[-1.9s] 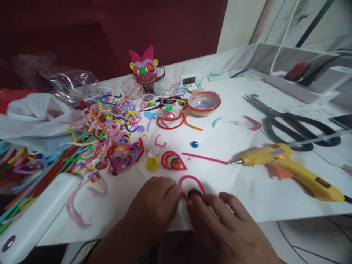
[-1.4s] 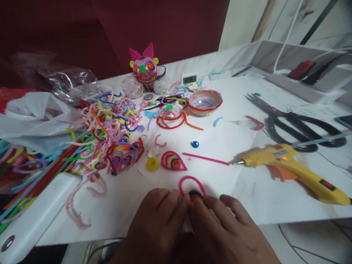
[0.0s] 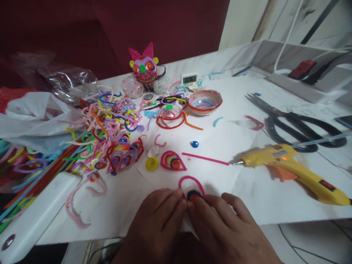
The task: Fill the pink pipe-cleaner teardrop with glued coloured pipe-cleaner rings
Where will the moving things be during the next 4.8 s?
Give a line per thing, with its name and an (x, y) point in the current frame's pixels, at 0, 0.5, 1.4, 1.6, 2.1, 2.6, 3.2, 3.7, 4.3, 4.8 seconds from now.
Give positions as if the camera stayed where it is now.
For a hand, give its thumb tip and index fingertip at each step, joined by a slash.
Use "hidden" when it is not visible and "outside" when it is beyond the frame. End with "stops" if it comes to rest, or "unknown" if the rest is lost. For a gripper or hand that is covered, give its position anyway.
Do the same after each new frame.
pink pipe-cleaner teardrop with orange and blue centre: (193, 193) (194, 196) (194, 200) stops
left hand: (183, 219)/(186, 203) (182, 222)/(187, 205) (179, 221)/(188, 205) (181, 220)/(189, 206) (184, 226)/(190, 209) (177, 222)/(189, 207) (179, 222)/(189, 206) stops
right hand: (203, 222)/(187, 208) (220, 233)/(198, 214) (215, 209)/(200, 196) (214, 210)/(198, 194) (209, 210)/(199, 197) (217, 207)/(202, 197) (203, 191)/(203, 198) (204, 191)/(202, 197) (216, 200)/(207, 203) (216, 201)/(207, 202)

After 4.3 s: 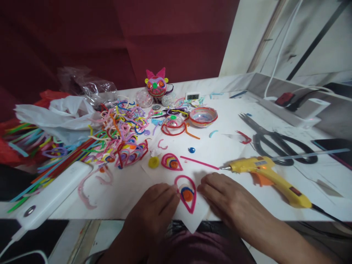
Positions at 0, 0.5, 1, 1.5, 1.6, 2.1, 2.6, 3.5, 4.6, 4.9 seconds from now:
pink pipe-cleaner teardrop with orange and blue centre: (186, 193) (187, 193) (187, 193) (187, 192) (186, 192) (186, 192) (187, 192) (184, 185) (185, 186) (186, 187)
left hand: (172, 207)/(181, 197) (173, 207)/(181, 196) (172, 207)/(180, 197) (171, 206)/(180, 196) (169, 205)/(179, 196) (165, 204)/(179, 196) (165, 205)/(179, 196) (172, 207)/(179, 198) stops
right hand: (205, 195)/(197, 197) (205, 196)/(198, 196) (195, 187)/(192, 191) (193, 182)/(201, 190) (191, 182)/(199, 188) (187, 181)/(195, 182) (188, 181)/(197, 186) (186, 204)/(178, 192) (191, 203)/(178, 194) (194, 208)/(181, 197)

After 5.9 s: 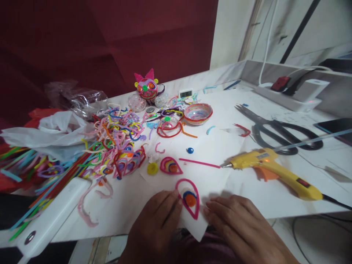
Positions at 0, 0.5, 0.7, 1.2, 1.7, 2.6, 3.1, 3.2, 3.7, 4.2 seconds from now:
left hand: (173, 217)/(182, 204) (175, 218)/(182, 204) (172, 217)/(181, 203) (173, 216)/(182, 203) (175, 215)/(182, 203) (172, 217)/(181, 202) (170, 217)/(180, 203) (170, 217)/(180, 202) (171, 198)/(181, 188) (178, 155)/(184, 156)
right hand: (225, 251)/(204, 217) (211, 234)/(195, 216) (211, 234)/(195, 215) (211, 229)/(194, 213) (210, 228)/(194, 213) (210, 227)/(194, 213) (209, 229)/(195, 216) (211, 229)/(195, 215) (214, 240)/(202, 212) (237, 245)/(221, 221)

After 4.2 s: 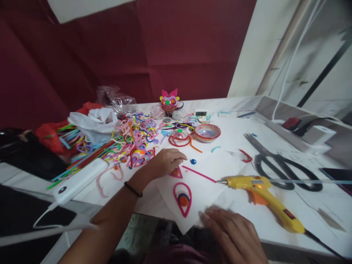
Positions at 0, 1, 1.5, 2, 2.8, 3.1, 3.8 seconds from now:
straight pink pipe-cleaner piece: (200, 174) (200, 174) (200, 174) (200, 174) (195, 172) (201, 167) (215, 163)
yellow hot glue gun: (260, 188) (260, 188) (260, 188) (259, 185) (258, 179) stops
left hand: (182, 160)/(187, 162) (173, 155)/(173, 156) (176, 175)/(179, 167) (171, 167)/(174, 163) (166, 168)/(171, 159) (161, 152)/(165, 154) (161, 152)/(166, 155)
right hand: (214, 243)/(205, 220) (277, 209)/(269, 195) unknown

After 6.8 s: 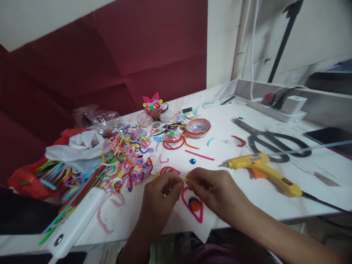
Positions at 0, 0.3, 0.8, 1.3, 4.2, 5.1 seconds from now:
short yellow pipe-cleaner piece: (185, 180) (187, 189) (192, 193) (197, 197) hidden (189, 197)
left hand: (183, 184)/(182, 186) (184, 192)/(188, 190) (187, 196)/(192, 198) (192, 206)/(194, 199) (194, 216)/(197, 217) (185, 202)/(190, 192)
right hand: (190, 183)/(189, 189) (192, 189)/(193, 198) (197, 194)/(197, 203) (202, 196)/(200, 201) (201, 208)/(207, 227) (196, 192)/(196, 197)

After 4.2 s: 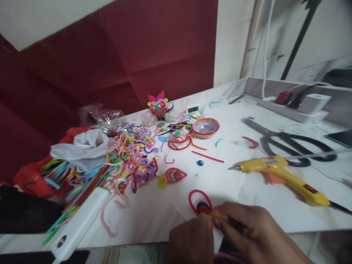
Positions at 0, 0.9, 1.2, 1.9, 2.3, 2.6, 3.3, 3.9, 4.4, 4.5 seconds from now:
short yellow pipe-cleaner piece: hidden (197, 201) (200, 198) (198, 197) (199, 198) (198, 198) (198, 198) (198, 197) (197, 189) (197, 191)
left hand: (203, 222)/(207, 223) (192, 206)/(197, 195) (192, 206)/(197, 197) (191, 202)/(196, 198) (191, 203)/(197, 199) (191, 203)/(197, 199) (191, 201)/(196, 199) (191, 196)/(196, 199) (193, 191)/(197, 197) (194, 192)/(199, 196)
right hand: (212, 215)/(218, 236) (204, 195)/(205, 201) (213, 192)/(206, 198) (208, 196)/(204, 201) (208, 197)/(201, 200) (208, 197)/(200, 201) (207, 197)/(201, 201) (208, 199)/(207, 199) (201, 191)/(200, 193) (201, 191)/(199, 194)

